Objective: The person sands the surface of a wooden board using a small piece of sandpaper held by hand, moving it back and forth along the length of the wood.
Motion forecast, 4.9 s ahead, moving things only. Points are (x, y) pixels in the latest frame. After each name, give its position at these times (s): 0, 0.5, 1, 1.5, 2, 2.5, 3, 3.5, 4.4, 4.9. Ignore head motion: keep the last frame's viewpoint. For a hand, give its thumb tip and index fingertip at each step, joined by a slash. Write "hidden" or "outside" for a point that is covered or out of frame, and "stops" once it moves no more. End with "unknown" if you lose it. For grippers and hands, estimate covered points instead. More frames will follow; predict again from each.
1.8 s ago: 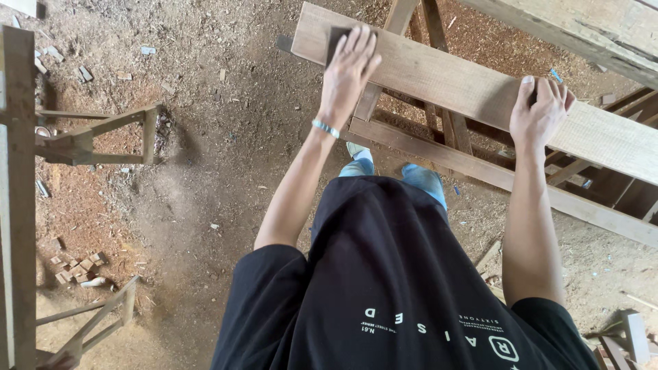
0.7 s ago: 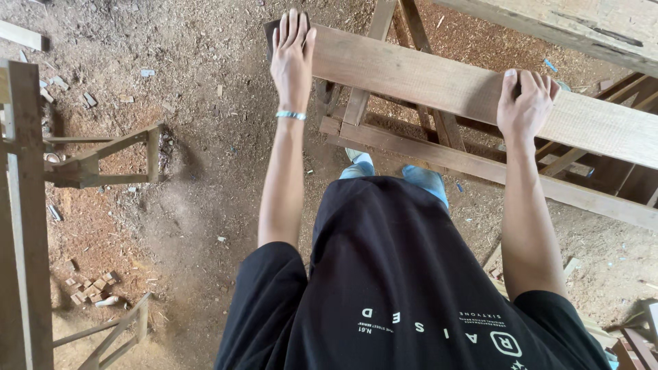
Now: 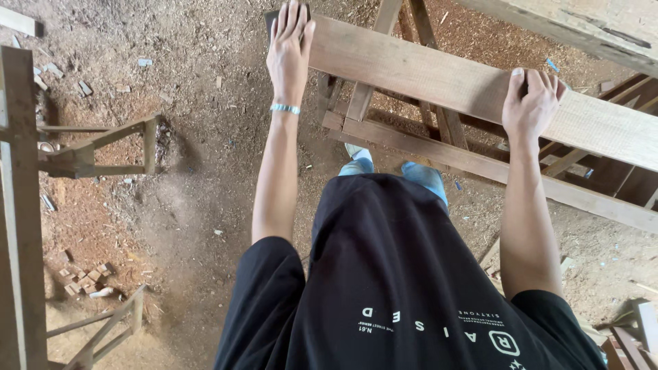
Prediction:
dark sandpaper piece: (285, 23) (288, 30) (284, 27) (285, 29) (284, 32) (283, 34) (282, 37) (321, 48) (385, 78) (402, 82)
long pale wooden board: (473, 85) (464, 82) (465, 81) (468, 82) (466, 81) (466, 80) (467, 78) (475, 90) (530, 107) (537, 105)
left hand: (312, 23)/(304, 5) (321, 38)/(315, 19) (311, 35)/(302, 15) (310, 23)/(301, 9) (300, 16)/(297, 17) (299, 19)/(300, 27) (318, 25)/(312, 25) (346, 66)/(341, 44) (402, 92)/(405, 70) (417, 99)/(420, 77)
right hand: (523, 72)/(518, 81) (525, 71)/(520, 77) (526, 73)/(520, 78) (527, 71)/(522, 76) (528, 68)/(523, 76) (529, 69)/(525, 75) (527, 68)/(522, 74) (509, 73)/(508, 73) (475, 74)/(486, 60) (477, 74)/(488, 57)

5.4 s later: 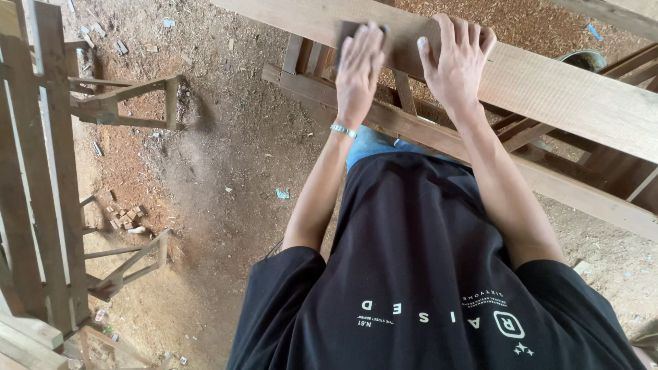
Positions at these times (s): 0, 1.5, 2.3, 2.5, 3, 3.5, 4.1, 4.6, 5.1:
dark sandpaper piece: (360, 43) (284, 22) (330, 8) (338, 38) (350, 24) (410, 55) (481, 65) (463, 35) outside
long pale wooden board: (499, 74) (499, 71) (504, 71) (504, 72) (494, 72) (512, 73) (532, 73) (526, 59) (519, 51)
left hand: (377, 56)/(373, 29) (308, 18)/(296, 6) (356, 11)/outside (351, 50)/(355, 38) (376, 36)/(373, 9) (412, 93)/(423, 49) outside outside (385, 57)/outside
right hand: (425, 41)/(439, 20) (427, 40)/(439, 20) (431, 36)/(444, 18) (432, 37)/(445, 17) (435, 41)/(446, 21) (449, 62)/(463, 42) (452, 70)/(492, 44) (424, 47)/(464, 10) (385, 27)/outside

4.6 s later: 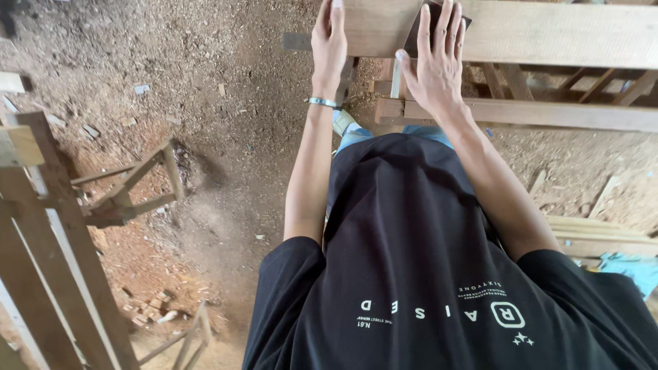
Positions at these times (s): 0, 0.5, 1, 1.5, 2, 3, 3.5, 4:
dark sandpaper piece: (436, 29) (384, 8) outside outside outside (451, 42) (447, 47) (467, 56)
long pale wooden board: (504, 32) (497, 33) (484, 28) (473, 29) (485, 38) (541, 64) stops
left hand: (337, 12)/(334, 1) (366, 71)/(323, 16) (361, 60)/(313, 15) (350, 47)/(309, 14) (341, 47)/(315, 17) (393, 12)/outside (391, 8)/(387, 10) (383, 11)/(382, 7)
right hand: (401, 50)/(431, 6) (358, 42)/outside (329, 25)/outside outside (359, 2)/outside (428, 57)/(432, 38) (425, 68)/(427, 50) (443, 81)/(444, 63)

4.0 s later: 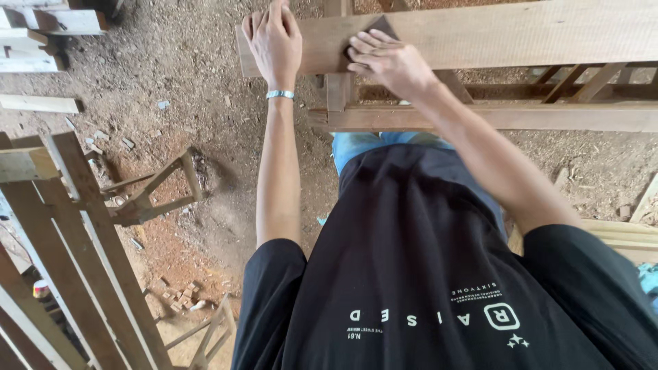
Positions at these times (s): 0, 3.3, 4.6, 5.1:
dark sandpaper piece: (373, 39) (360, 54) hidden hidden
long pale wooden board: (463, 36) (465, 32) (397, 24) (399, 8)
left hand: (285, 8)/(285, 4) (261, 6)/(263, 12) outside (399, 3)/outside

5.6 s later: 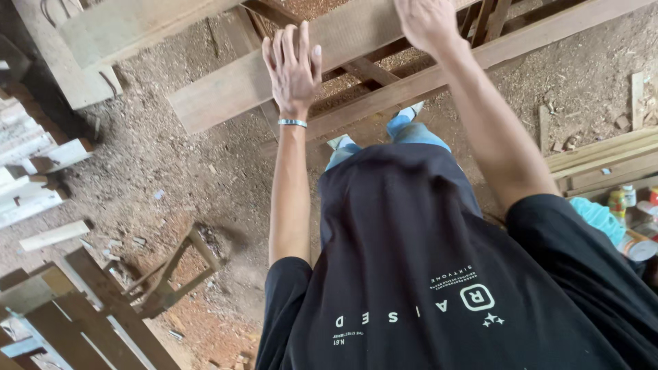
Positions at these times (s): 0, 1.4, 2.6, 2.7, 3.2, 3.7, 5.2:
dark sandpaper piece: hidden hidden (341, 26) (321, 41) (321, 41) (357, 14) hidden
long pale wooden board: (365, 27) (364, 26) (316, 48) (313, 48) (315, 41) (321, 43) (368, 8)
left hand: (317, 47)/(302, 22) (299, 37)/(292, 23) (258, 49)/(257, 39) (260, 47)/(259, 35) (271, 41)/(266, 25) (273, 42)/(269, 28) (298, 28)/(286, 13)
right hand: outside/(401, 1) outside (319, 42)/(327, 9) (304, 71)/(304, 36) (306, 72)/(305, 38) (336, 42)/(338, 7) outside

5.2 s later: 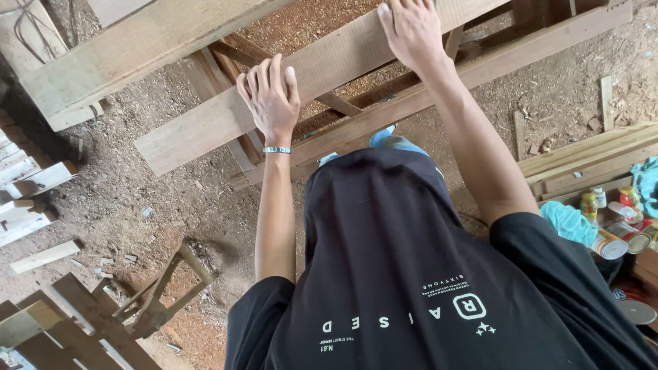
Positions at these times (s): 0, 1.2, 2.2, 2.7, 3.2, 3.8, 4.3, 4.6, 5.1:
dark sandpaper piece: hidden (423, 12) (460, 0) outside outside outside (384, 9) outside (390, 32)
long pale wooden board: (355, 49) (344, 48) (348, 50) (359, 47) (377, 39) (378, 35) (332, 62) (315, 67) (304, 73)
left hand: (289, 69)/(278, 56) (276, 71)/(266, 57) (277, 72)/(267, 58) (279, 75)/(270, 62) (279, 80)/(270, 69) (315, 70)/(286, 47) (357, 81)/(318, 32) (350, 79)/(313, 32) (342, 80)/(305, 34)
right hand: (383, 12)/outside (403, 32)/(400, 10) (445, 4)/outside (462, 0)/outside outside outside (363, 19)/(364, 5) outside (382, 42)/(381, 26)

